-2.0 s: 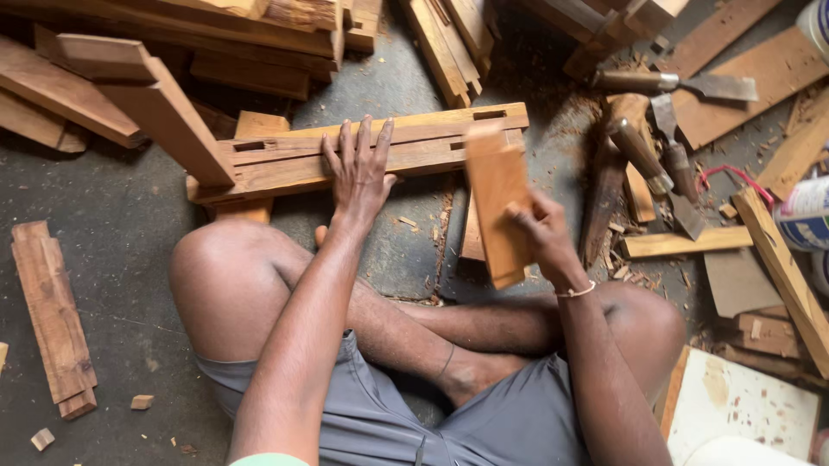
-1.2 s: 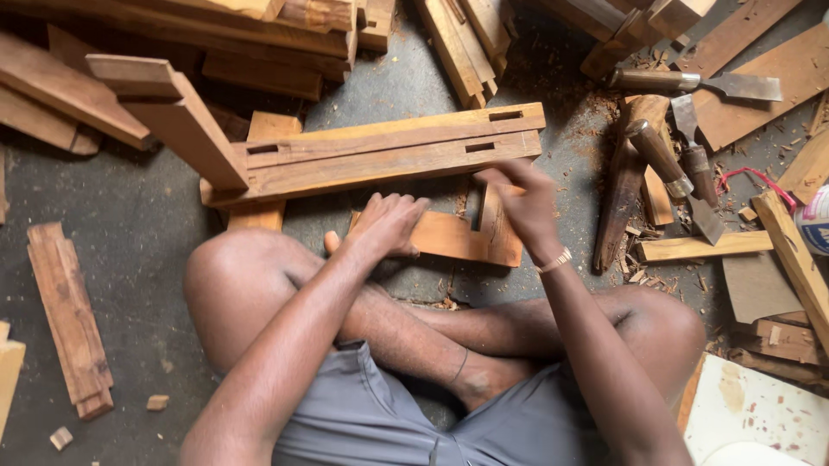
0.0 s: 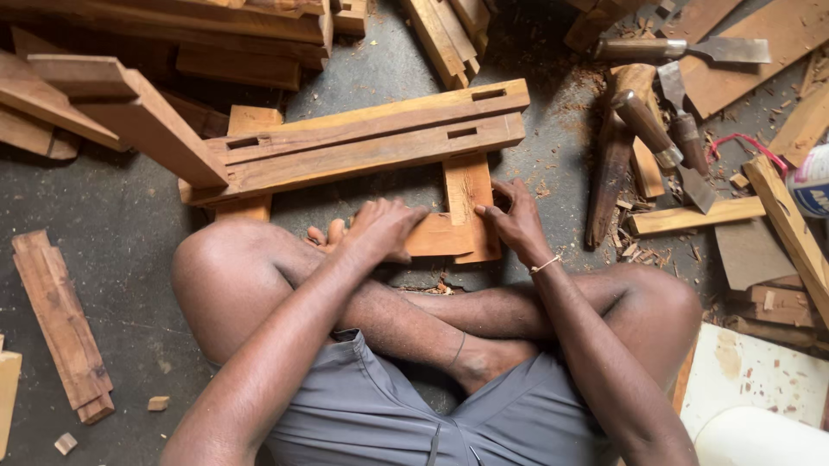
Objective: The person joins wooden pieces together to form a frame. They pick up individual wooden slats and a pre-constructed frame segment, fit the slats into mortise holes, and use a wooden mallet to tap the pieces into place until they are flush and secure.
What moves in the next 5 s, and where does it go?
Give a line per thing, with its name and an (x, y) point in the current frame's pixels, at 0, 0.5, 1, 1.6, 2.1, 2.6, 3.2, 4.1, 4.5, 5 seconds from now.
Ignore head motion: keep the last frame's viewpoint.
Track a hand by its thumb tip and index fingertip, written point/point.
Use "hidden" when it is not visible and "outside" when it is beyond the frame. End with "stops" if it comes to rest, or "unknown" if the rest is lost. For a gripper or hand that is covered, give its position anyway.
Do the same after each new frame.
wide chisel with wooden handle: (665, 151) (665, 151) (666, 155) (637, 140) (414, 189) (450, 177) (467, 185) (504, 241) (484, 248) (473, 255)
club-shaped wooden mallet: (613, 158) (613, 158) (613, 158) (613, 158) (613, 158) (613, 158) (606, 156) (618, 272) (540, 305) (525, 299)
left hand: (403, 255)/(424, 213) (450, 254)/(458, 203) (448, 244)/(447, 215) (476, 236)/(473, 175) (416, 152)/(407, 166) (479, 180)/(466, 150) (504, 189)/(489, 197) (517, 247)/(511, 230) (518, 247)/(524, 215) (501, 254)/(505, 223)
right hand: (478, 210)/(490, 183) (504, 195)/(511, 176) (655, 193)/(681, 159) (623, 159)/(635, 159) (553, 198)/(598, 152) (611, 182)/(644, 173) (577, 191)/(604, 188) (622, 359)/(662, 258) (589, 341)/(633, 253) (573, 340)/(604, 251)

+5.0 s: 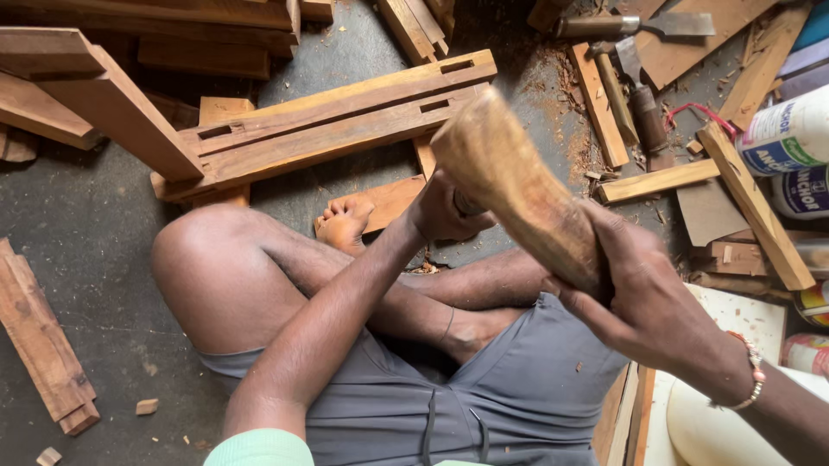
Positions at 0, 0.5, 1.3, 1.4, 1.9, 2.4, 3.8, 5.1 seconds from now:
short wooden slat with tenons: (389, 202) (389, 202) (389, 202) (389, 202) (389, 202) (389, 202) (389, 202) (391, 177)
wide chisel with wooden handle: (466, 205) (457, 148) (460, 159) (459, 162) (453, 173) hidden (411, 129) (555, 126)
club-shaped wooden mallet: (528, 197) (547, 181) (579, 238) (582, 240) (597, 225) (530, 193) (560, 162) (537, 113)
left hand: (491, 214)/(492, 183) (487, 154)/(474, 150) (492, 162)/(475, 169) (490, 158)/(474, 169) (483, 166)/(472, 178) (496, 186)/(478, 152) (403, 88)/(395, 102) (388, 158)/(366, 175)
right hand: (566, 285)/(589, 193) (557, 273)/(587, 198) (559, 273)/(575, 244) (560, 274)/(578, 243) (569, 285)/(597, 241) (567, 292)/(594, 198) (541, 189)/(566, 162) (521, 161)/(517, 148)

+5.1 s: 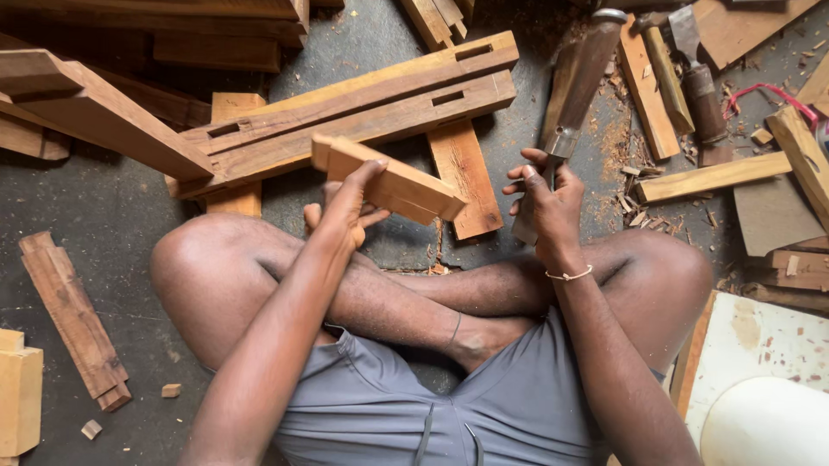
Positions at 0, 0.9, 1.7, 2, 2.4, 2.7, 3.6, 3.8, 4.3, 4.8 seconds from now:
short wooden slat with tenons: (389, 180) (396, 206) (371, 201) (369, 204) (370, 202) (370, 207) (356, 211) stops
wide chisel with wooden handle: (567, 129) (483, 141) (473, 155) (475, 155) (472, 149) (468, 152) (386, 125) (390, 130) (385, 132) (394, 152)
left hand: (383, 162)/(367, 175) (452, 248)/(419, 187) (380, 218)/(389, 186) (379, 221)/(388, 187) (376, 216)/(384, 192) (379, 219)/(386, 197) (414, 110)/(396, 128) (408, 113)/(391, 129) (402, 115)/(389, 131) (429, 140)/(412, 143)
right hand: (526, 168)/(524, 153) (484, 191)/(482, 184) (472, 202)/(471, 195) (472, 201)/(470, 199) (474, 197)/(469, 195) (472, 200)/(468, 197) (435, 178)/(427, 164) (426, 184)/(420, 168) (432, 186)/(429, 175) (350, 63)/(318, 52)

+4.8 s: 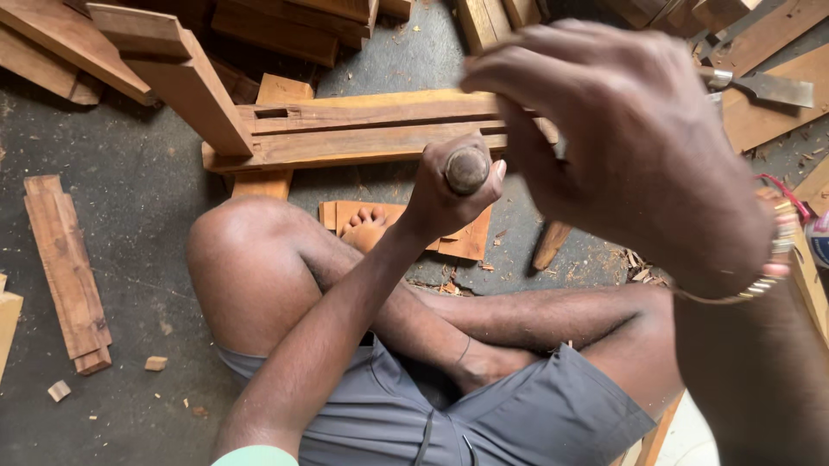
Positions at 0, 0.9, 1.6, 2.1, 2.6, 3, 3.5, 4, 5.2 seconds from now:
wide chisel with wooden handle: (464, 175) hidden (444, 184) (448, 124) (448, 135) (476, 171) (472, 170) (468, 169) (656, 150)
left hand: (502, 170)/(484, 169) (492, 192)/(483, 176) (439, 144)/(441, 149) (464, 150)/(455, 157) (474, 153)/(464, 168) (504, 187)/(481, 190) (423, 187)/(442, 186) (497, 167)/(489, 152) (449, 233)/(451, 164)
right hand: (512, 102)/(486, 86) (429, 154)/(423, 130) (463, 124)/(426, 116) (555, 156)/(540, 152) (548, 150)/(533, 149) (537, 103)/(518, 102) (369, 191)/(401, 160) (490, 122)/(453, 123) (645, 162)/(643, 182)

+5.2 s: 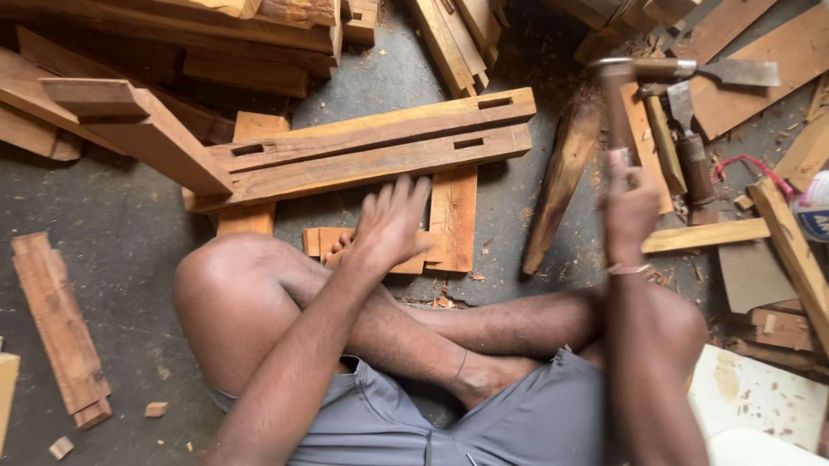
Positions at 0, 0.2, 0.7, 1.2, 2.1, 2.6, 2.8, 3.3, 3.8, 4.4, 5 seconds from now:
short wooden slat with tenons: (373, 250) (376, 246) (418, 200) (457, 165) (518, 131) (540, 122) (542, 124) (560, 163) (559, 105) (514, 91) (525, 104)
wide chisel with wooden handle: (619, 149) (695, 156) (706, 176) (697, 188) stops
left hand: (428, 248)/(423, 181) (385, 259)/(396, 220) (429, 235)/(416, 170) (404, 156)/(444, 124) (466, 170)/(442, 89) (470, 188)/(470, 148) (474, 192)/(475, 159) (476, 181)/(481, 172) (451, 174)/(446, 143) (418, 162)/(431, 141) (422, 149)/(430, 150)
right hand: (613, 161)/(615, 181) (668, 182)/(679, 186) (687, 175)/(735, 166) (537, 181)/(519, 159) (510, 150)/(528, 112) (523, 155)/(551, 103) (546, 151)/(562, 110) (584, 147)/(557, 126) (501, 113)/(577, 75) (470, 103)/(578, 76) (476, 118)/(575, 99)

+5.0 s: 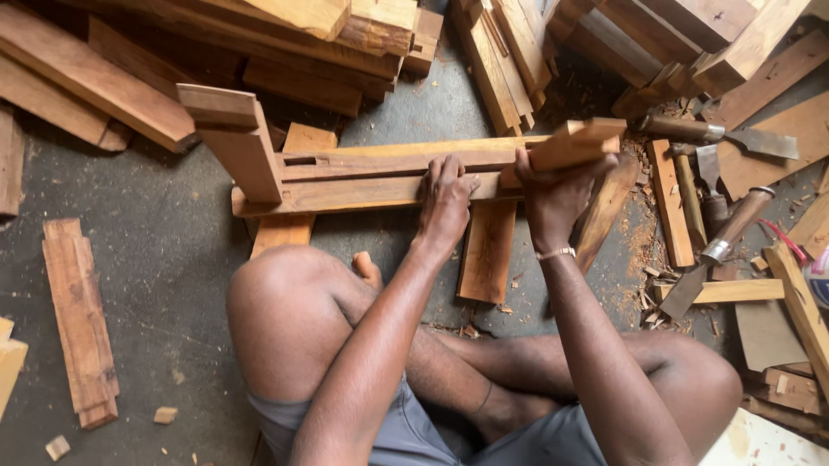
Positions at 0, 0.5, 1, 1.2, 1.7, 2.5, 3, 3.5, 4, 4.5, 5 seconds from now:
short wooden slat with tenons: (567, 150) (550, 152) (554, 166) (556, 165) (556, 164) (550, 162) (544, 156) (539, 164) (544, 156) stops
club-shaped wooden mallet: (600, 220) (600, 220) (672, 202) (768, 178) (725, 174) (643, 179) (654, 216) (617, 241) (589, 226) (590, 231) (710, 194)
left hand: (464, 180)/(471, 182) (535, 158)/(544, 136) (528, 171)/(539, 145) (531, 173)/(540, 149) (531, 171)/(540, 150) (530, 167)/(537, 148) (500, 187)/(497, 164) (489, 193)/(489, 177) (531, 192)/(518, 156) (536, 175)/(535, 152) (526, 184)/(521, 164)
right hand: (520, 158)/(619, 153) (552, 208)/(616, 187) (626, 239)/(669, 219) (701, 222)/(754, 188) (684, 211)/(744, 169) (637, 239)/(667, 197) (612, 244)/(631, 240) (588, 249)/(606, 249) (559, 256)/(604, 237) (555, 251)/(614, 238) (671, 230)/(726, 193)

